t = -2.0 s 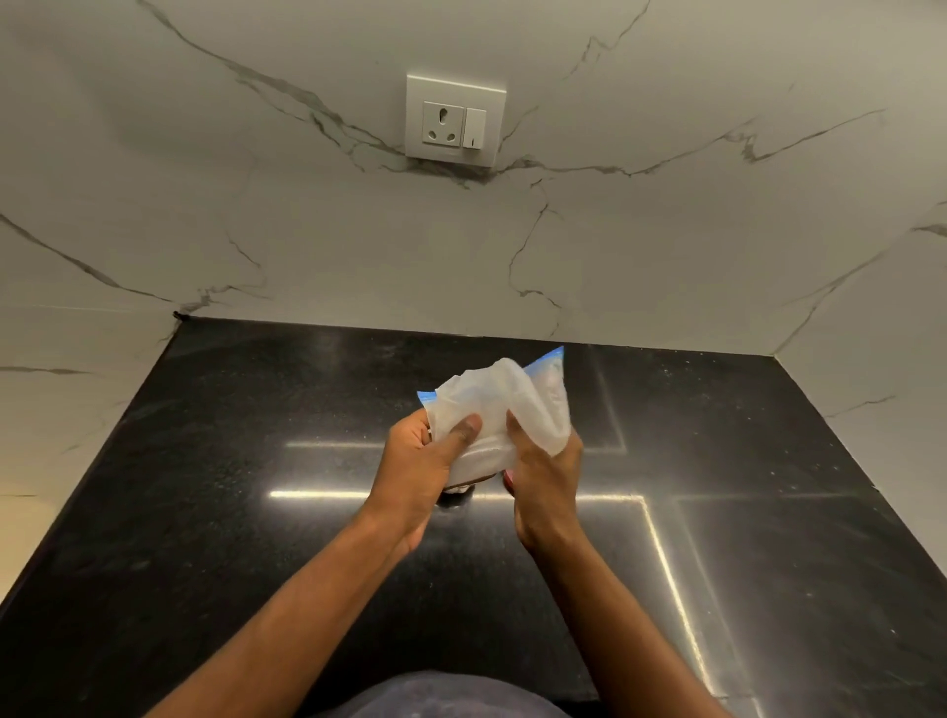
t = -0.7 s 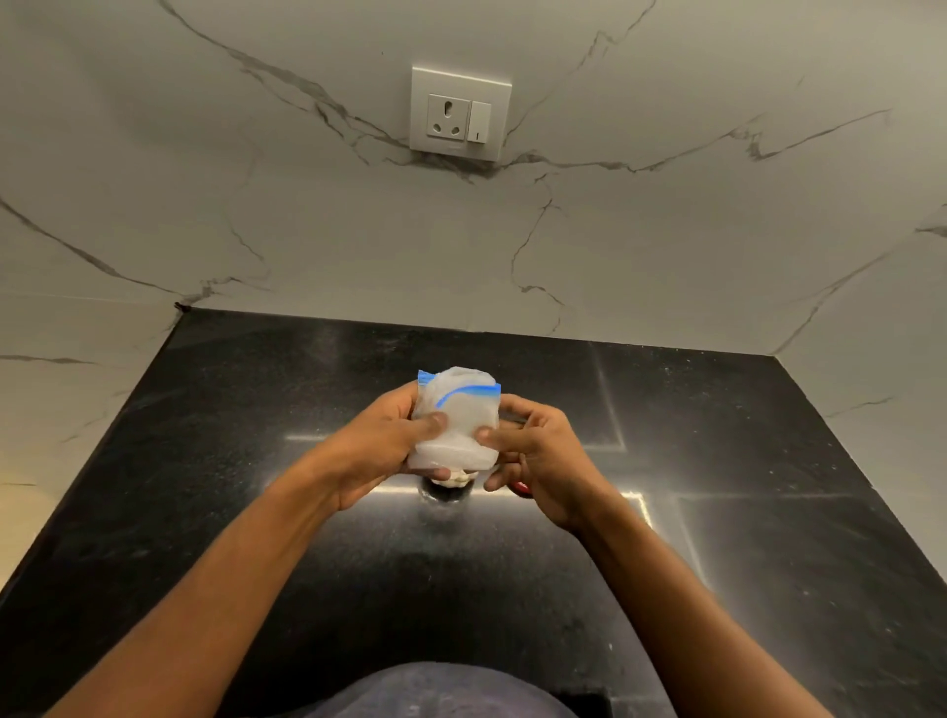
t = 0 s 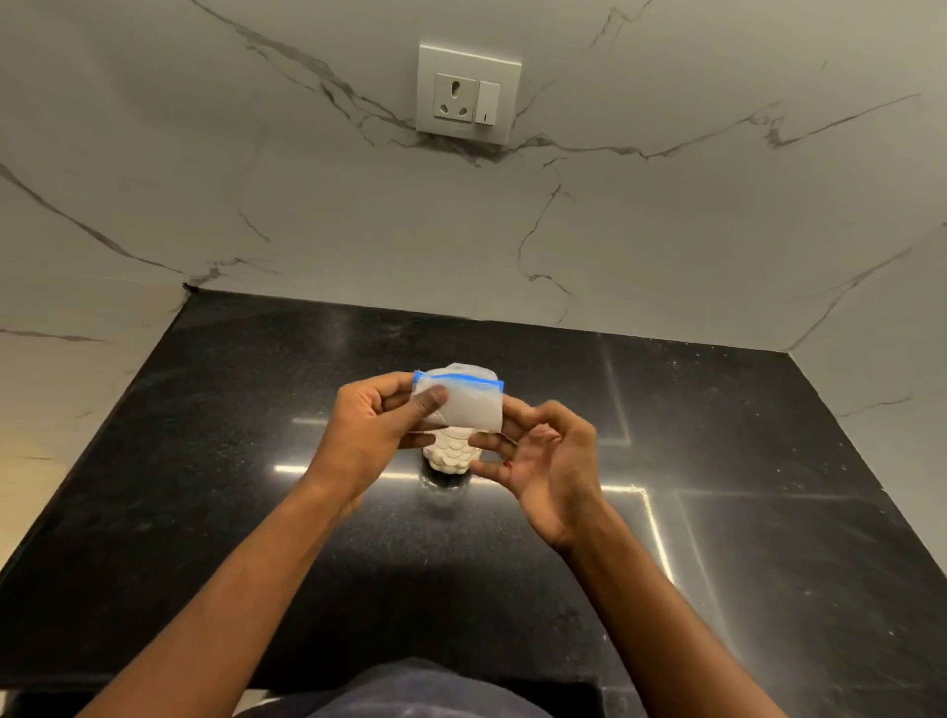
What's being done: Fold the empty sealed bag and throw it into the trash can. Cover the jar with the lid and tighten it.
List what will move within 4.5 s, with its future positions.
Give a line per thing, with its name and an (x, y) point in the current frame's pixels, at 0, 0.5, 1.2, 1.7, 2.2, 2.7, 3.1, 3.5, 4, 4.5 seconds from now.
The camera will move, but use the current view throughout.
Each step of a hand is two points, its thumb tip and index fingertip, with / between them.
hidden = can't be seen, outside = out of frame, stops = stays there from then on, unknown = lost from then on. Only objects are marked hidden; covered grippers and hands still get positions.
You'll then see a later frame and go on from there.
clear zip bag with blue seal: (460, 398) (387, 470) outside outside (87, 671) (56, 704) (56, 704) hidden hidden hidden
clear textured jar: (450, 447) (450, 447) (450, 447) (450, 447) (450, 447) (450, 447) (450, 447) (450, 447) (450, 447) (458, 424)
red jar lid: (518, 463) (518, 463) (518, 463) (518, 463) (518, 463) (518, 463) (518, 463) (518, 463) (518, 463) (529, 423)
left hand: (438, 395)/(440, 378) (366, 466)/(370, 455) outside outside outside outside outside (121, 607)/(134, 578) (465, 483)/(419, 397) (483, 455)/(448, 388)
right hand: (514, 411)/(477, 396) (400, 470)/(397, 462) outside outside (106, 687)/(124, 680) outside outside (249, 627)/(273, 592) (512, 483)/(521, 427) (502, 460)/(521, 407)

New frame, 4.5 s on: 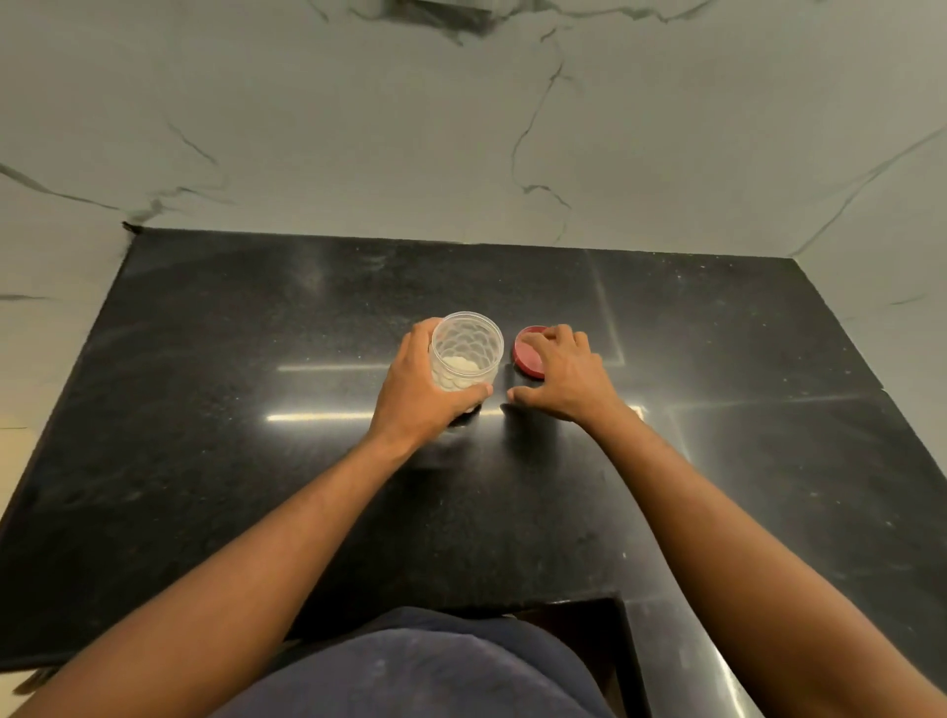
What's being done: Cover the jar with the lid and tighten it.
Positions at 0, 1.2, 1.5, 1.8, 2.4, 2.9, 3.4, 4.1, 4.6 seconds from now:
clear textured jar: (463, 360) (449, 367) (447, 373) (454, 379) (452, 381) (462, 381) stops
red jar lid: (536, 352) (475, 340) (464, 345) stops
right hand: (510, 393)/(526, 336) (461, 375)/(477, 340) (452, 371)/(442, 310) (426, 337)/(498, 329) (475, 381)/(420, 346) (433, 370)/(435, 318) (428, 365)/(443, 321) (462, 386)/(431, 312) (431, 312)/(499, 322)

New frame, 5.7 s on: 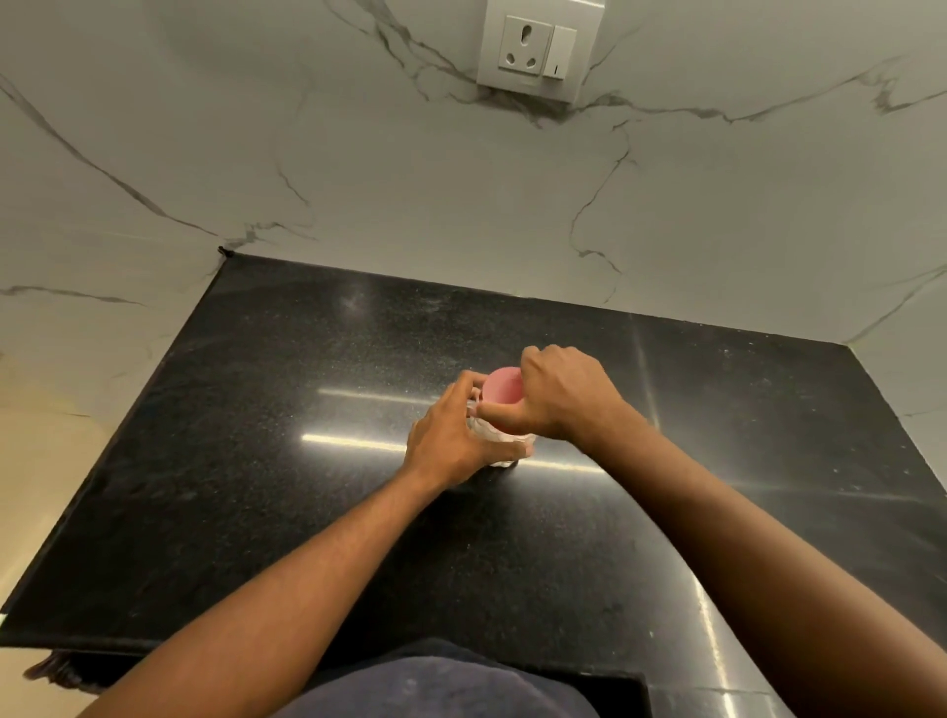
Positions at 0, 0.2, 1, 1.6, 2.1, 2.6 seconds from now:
clear textured jar: (499, 429) (500, 429) (492, 429) (493, 426) (501, 422) (472, 363)
red jar lid: (507, 394) (510, 400) (507, 403) (505, 397) (511, 398) (477, 332)
left hand: (538, 450)/(499, 387) (535, 451)/(498, 386) (535, 448)/(486, 384) (533, 446)/(486, 388) (519, 454)/(482, 382) (476, 387)/(452, 329)
right hand: (476, 403)/(529, 380) (485, 376)/(539, 375) (504, 438)/(474, 369) (477, 426)/(494, 355) (476, 431)/(538, 362) (454, 373)/(498, 329)

